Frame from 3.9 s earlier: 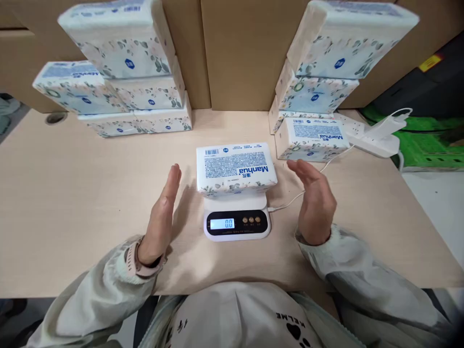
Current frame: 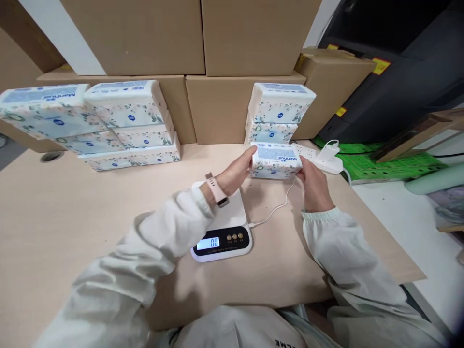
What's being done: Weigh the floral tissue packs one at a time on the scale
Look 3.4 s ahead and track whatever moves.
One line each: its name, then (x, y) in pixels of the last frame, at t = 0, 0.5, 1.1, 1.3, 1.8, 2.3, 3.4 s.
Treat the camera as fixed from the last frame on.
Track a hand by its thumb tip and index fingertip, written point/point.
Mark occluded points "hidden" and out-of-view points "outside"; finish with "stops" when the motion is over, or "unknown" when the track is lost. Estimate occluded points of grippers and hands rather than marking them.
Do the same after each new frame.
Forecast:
floral tissue pack: (276, 161) (212, 198) stops
right hand: (302, 157)/(292, 154) (247, 214)/(240, 188) (279, 196)/(267, 185) (278, 196)/(265, 186) (279, 196)/(265, 187) (278, 197)/(261, 198) (280, 199)/(260, 202)

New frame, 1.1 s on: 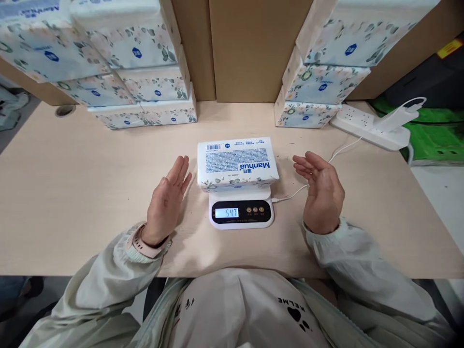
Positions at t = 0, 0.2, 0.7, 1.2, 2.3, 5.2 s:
floral tissue pack: (362, 31) (362, 31) (362, 31) (362, 31) (362, 31) (279, 106)
left hand: (162, 172)/(187, 158) (162, 171)/(187, 158) (165, 172)/(190, 161) (169, 172)/(193, 166) (170, 176)/(193, 169) (235, 107)/(256, 91)
right hand: (323, 169)/(305, 155) (321, 169)/(302, 156) (323, 170)/(300, 158) (322, 171)/(294, 170) (323, 173)/(293, 175) (336, 131)/(319, 86)

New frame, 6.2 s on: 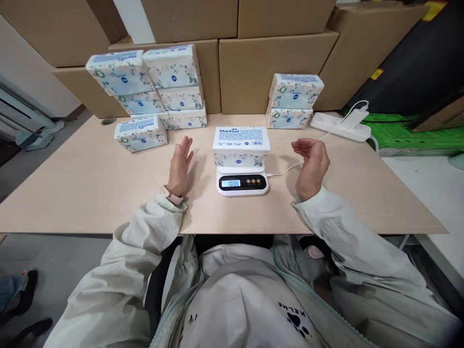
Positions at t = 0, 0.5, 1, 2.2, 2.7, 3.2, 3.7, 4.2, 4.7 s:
floral tissue pack: (241, 146) (241, 146) (241, 146) (241, 146) (240, 140) (191, 129) (183, 131) (189, 113) (189, 113)
left hand: (178, 142)/(192, 134) (179, 141)/(198, 140) (180, 142)/(202, 141) (189, 144)/(206, 143) (210, 147)/(219, 136) (182, 135)/(163, 120) (160, 143)/(152, 128) (198, 96)/(196, 90) (278, 47)/(299, 68)
right hand: (320, 140)/(297, 144) (311, 146)/(287, 152) (318, 140)/(291, 150) (327, 137)/(296, 149) (259, 143)/(256, 134) (202, 132)/(202, 124) (194, 130)/(197, 124) (331, 62)/(320, 73) (330, 70)/(305, 78)

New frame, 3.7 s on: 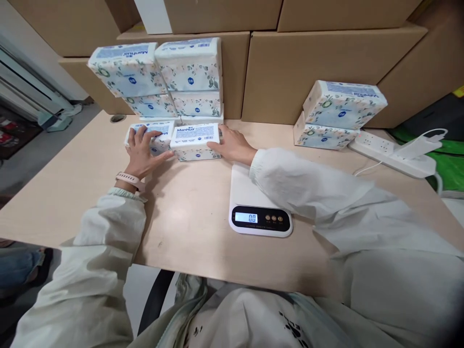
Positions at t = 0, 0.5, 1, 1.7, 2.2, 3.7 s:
floral tissue pack: (196, 141) (205, 133) stops
floral tissue pack: (344, 105) (344, 105) (347, 100) (265, 168) (190, 113) (190, 113)
left hand: (169, 153)/(161, 134) (220, 117)/(217, 103) (340, 49)/(360, 80) (218, 183)/(234, 159) (203, 177)/(221, 160) (200, 175)/(221, 163)
right hand: (208, 143)/(212, 133) (424, 81)/(396, 92) (410, 86)/(363, 92) (312, 196)/(308, 168) (344, 190)/(336, 171) (351, 193)/(336, 174)

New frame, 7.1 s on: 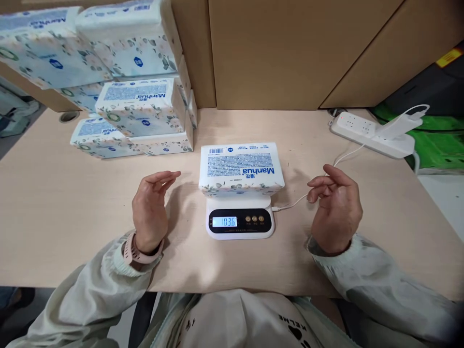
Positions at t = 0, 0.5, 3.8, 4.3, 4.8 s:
floral tissue pack: (98, 138) (98, 138) (85, 181) (233, 164) (240, 169)
left hand: (147, 180)/(167, 176) (148, 180)/(167, 177) outside/(78, 185) (172, 181)/(217, 155) (170, 170)/(196, 150)
right hand: (336, 186)/(322, 169) (347, 186)/(328, 170) (70, 179)/(102, 165) (301, 193)/(276, 158) (330, 172)/(300, 165)

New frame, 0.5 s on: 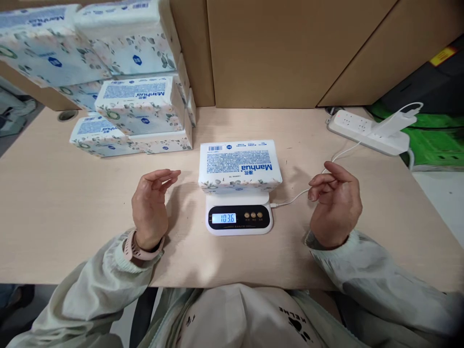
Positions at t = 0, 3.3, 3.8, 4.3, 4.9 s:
floral tissue pack: (98, 136) (85, 179) (231, 161) (238, 166) (238, 166)
left hand: (148, 178)/(166, 174) outside/(79, 183) (172, 176)/(216, 152) (170, 168)/(196, 148) (145, 172)/(180, 157)
right hand: (342, 182)/(324, 167) (72, 176)/(103, 164) (297, 188)/(273, 155) (325, 168)/(297, 162) (336, 166)/(306, 166)

